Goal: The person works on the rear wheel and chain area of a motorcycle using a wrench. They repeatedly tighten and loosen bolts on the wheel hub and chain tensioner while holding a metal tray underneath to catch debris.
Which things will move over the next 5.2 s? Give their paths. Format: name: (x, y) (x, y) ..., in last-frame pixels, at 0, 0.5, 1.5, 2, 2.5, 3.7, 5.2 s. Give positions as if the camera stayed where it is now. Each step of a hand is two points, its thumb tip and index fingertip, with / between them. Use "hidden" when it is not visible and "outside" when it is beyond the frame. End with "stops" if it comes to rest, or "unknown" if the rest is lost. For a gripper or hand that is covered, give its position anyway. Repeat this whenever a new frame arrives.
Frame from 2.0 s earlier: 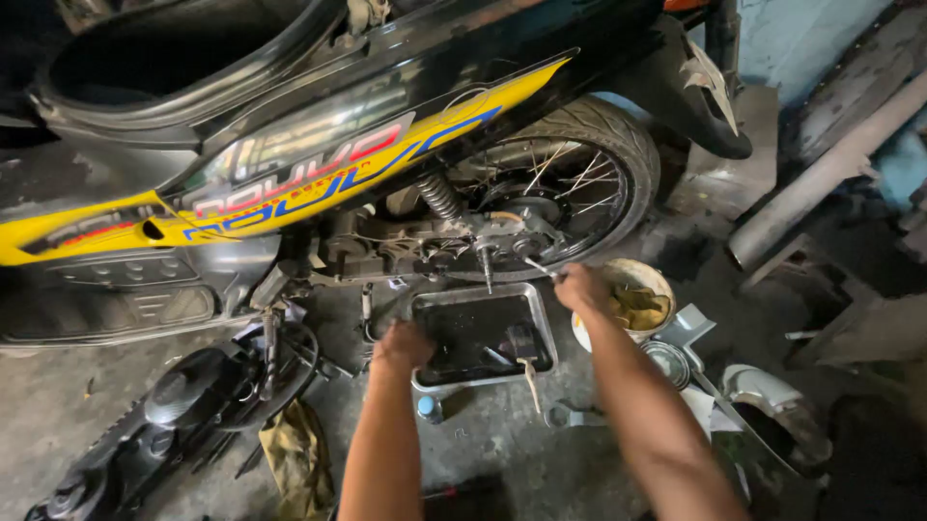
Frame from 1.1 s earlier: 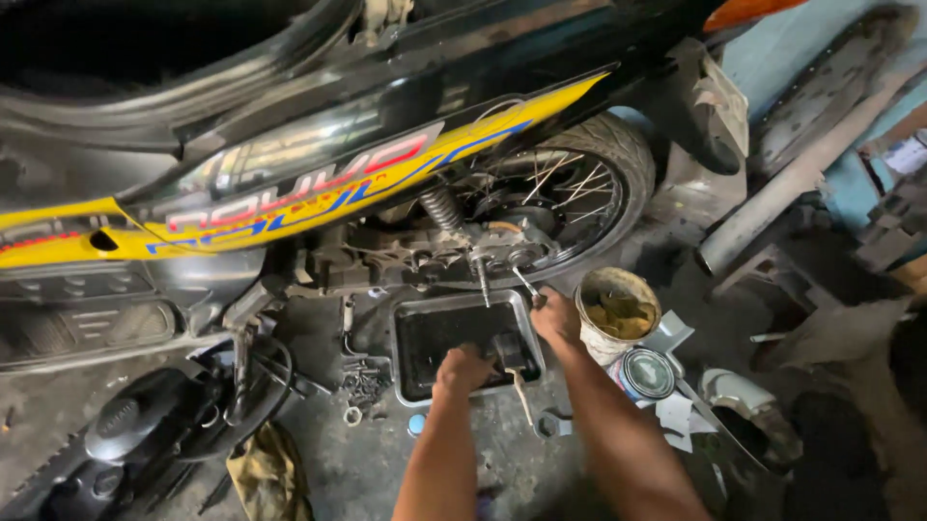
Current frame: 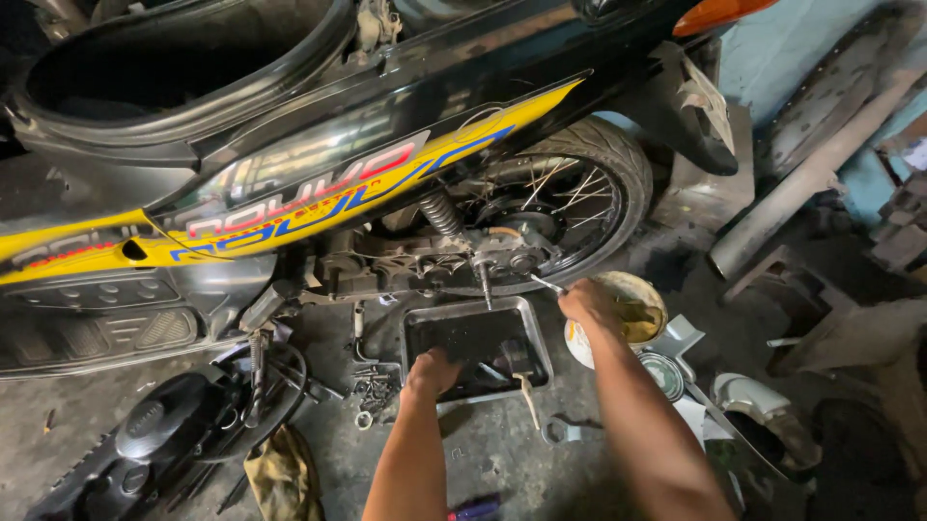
right hand: (567, 294)/(569, 298) (565, 293)/(570, 299) (572, 288)/(579, 298) (562, 295)/(570, 302) (554, 296)/(560, 302) (571, 298)/(577, 303) (555, 316)/(564, 316)

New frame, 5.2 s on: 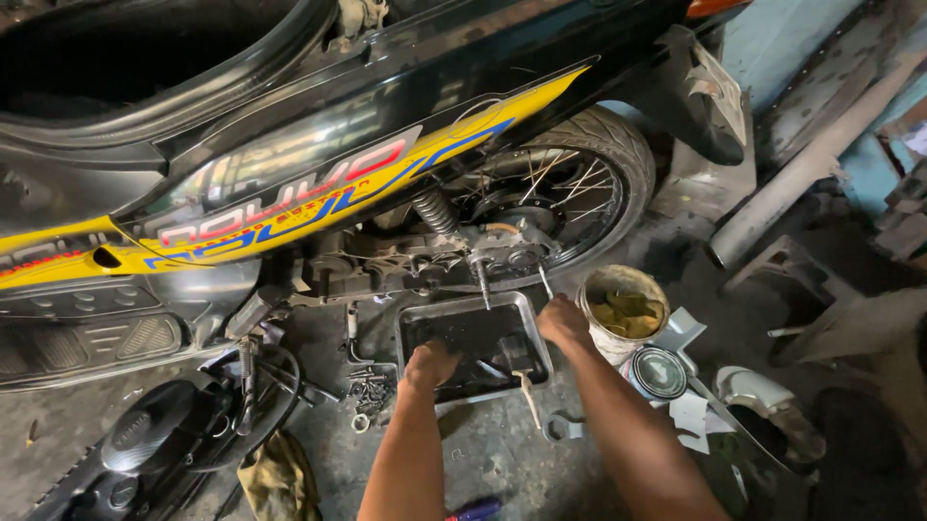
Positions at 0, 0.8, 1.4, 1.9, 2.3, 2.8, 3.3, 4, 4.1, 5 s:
slim silver metal wrench: (547, 285) (554, 285) (550, 274) (551, 280) (557, 275) (556, 266) (556, 272) (556, 266) (554, 266) (540, 261)
right hand: (549, 310)/(559, 311) (536, 304)/(554, 309) (542, 291)/(541, 297) (548, 299)/(552, 304) (558, 291)/(560, 291) (559, 284)/(562, 282) (562, 291)/(563, 290) (560, 280)/(560, 278) (556, 280)/(559, 273) (538, 286)/(539, 283)

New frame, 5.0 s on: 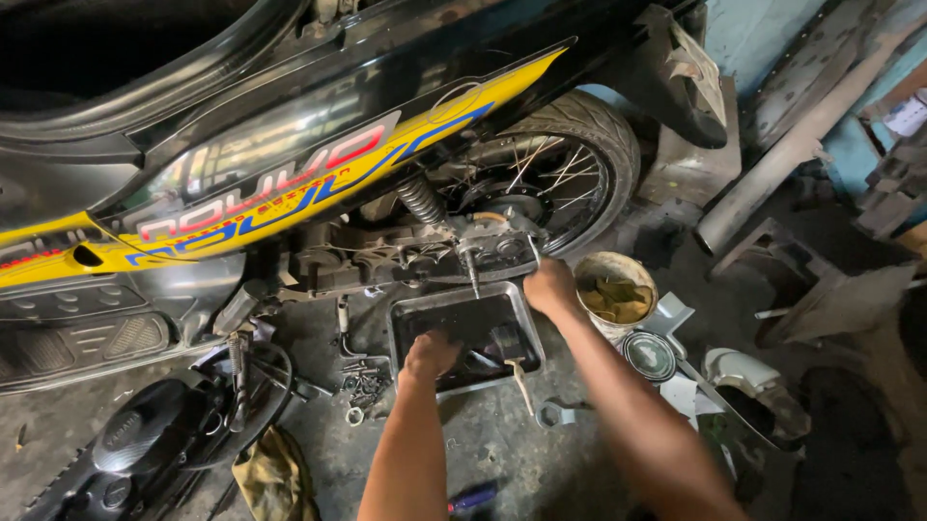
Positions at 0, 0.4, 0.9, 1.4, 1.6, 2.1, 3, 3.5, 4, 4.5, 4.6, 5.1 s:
slim silver metal wrench: (536, 253) (536, 252) (541, 257) (546, 261) (524, 273) (543, 266) (533, 257) (531, 258) (541, 263) stops
right hand: (535, 278)/(536, 275) (535, 263)/(534, 268) (541, 268)/(545, 257) (550, 277)/(547, 277) (530, 292)/(526, 305) (545, 269)/(539, 276) (536, 264)/(525, 268) (535, 267)/(524, 266) (531, 280)/(531, 272) (537, 270)/(526, 274) (534, 268)/(525, 272) (540, 273)/(532, 276)

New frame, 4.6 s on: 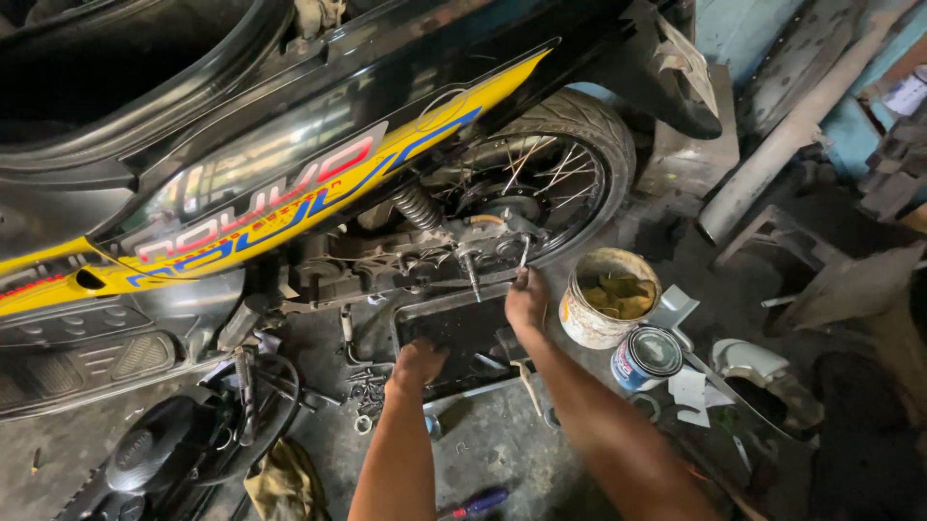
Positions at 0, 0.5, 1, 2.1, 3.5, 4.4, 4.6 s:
slim silver metal wrench: (524, 259) (530, 261) (520, 265) (516, 257) (503, 251) (525, 246) (509, 250)
right hand: (525, 269)/(516, 273) (532, 273)/(524, 277) (508, 279)/(507, 271) (519, 276)/(523, 276) (505, 274)/(499, 280) (531, 258)/(533, 252) (513, 262)/(503, 275)

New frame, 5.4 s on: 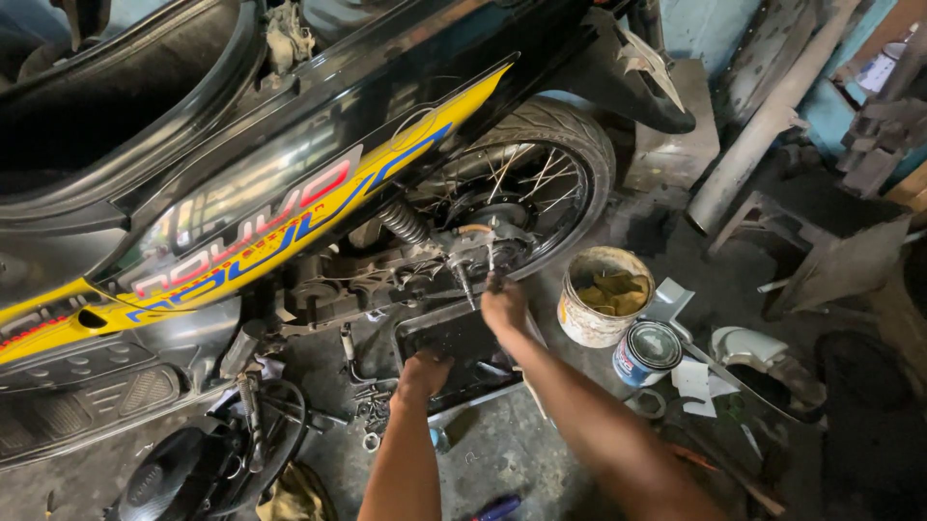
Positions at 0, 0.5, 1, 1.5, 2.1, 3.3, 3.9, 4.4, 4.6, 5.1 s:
slim silver metal wrench: (491, 260) (490, 262) (489, 263) (505, 259) (500, 261) (492, 265) (486, 268) (474, 267) (467, 263) (469, 270)
left hand: (451, 360)/(441, 365) (449, 360)/(437, 368) (449, 359)/(438, 364) (444, 359)/(436, 364) (454, 348)/(445, 356) (416, 343)/(412, 351) (380, 378)/(377, 386) (397, 374)/(392, 384) (401, 372)/(396, 382) (413, 371)/(405, 378)
right hand: (491, 276)/(484, 285) (492, 273)/(481, 283) (497, 274)/(502, 271) (523, 264)/(525, 256) (508, 271)/(510, 270) (505, 291)/(505, 286) (505, 286)/(502, 277) (496, 285)/(491, 269) (488, 289)/(486, 273) (490, 302)/(491, 301)

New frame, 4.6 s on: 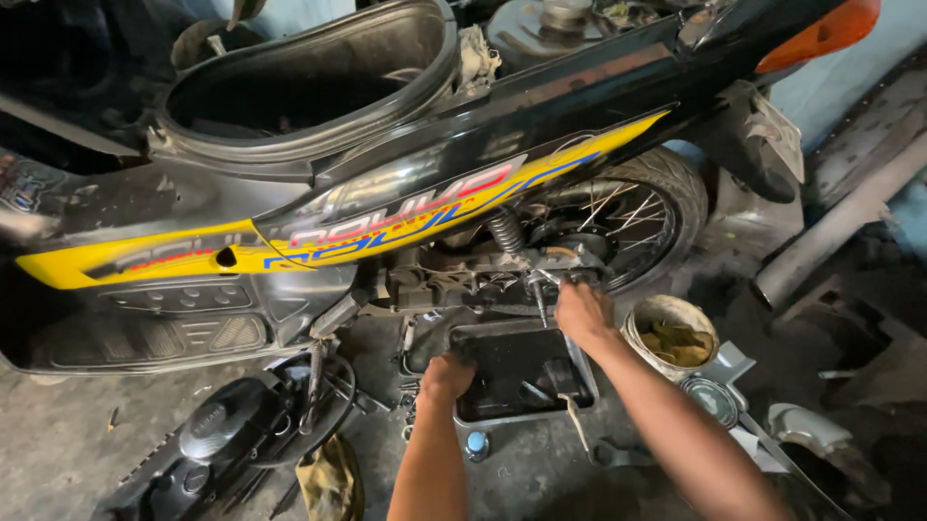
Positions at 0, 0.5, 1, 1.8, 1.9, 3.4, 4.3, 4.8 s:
slim silver metal wrench: (550, 278) (554, 285) (554, 289) (558, 284) (567, 286) (574, 289) (572, 289) (552, 295)
left hand: (468, 365)/(457, 373) (477, 366)/(463, 372) (468, 375)/(455, 376) (455, 382)/(448, 385) (459, 383)/(447, 387) (472, 386)/(455, 387) stops
right hand: (567, 306)/(565, 292) (569, 319)/(567, 319) (569, 314)/(566, 322) (567, 303)/(566, 309) (581, 300)/(579, 306) (589, 304)/(582, 298) (587, 300)/(583, 290) (562, 310)/(564, 312)

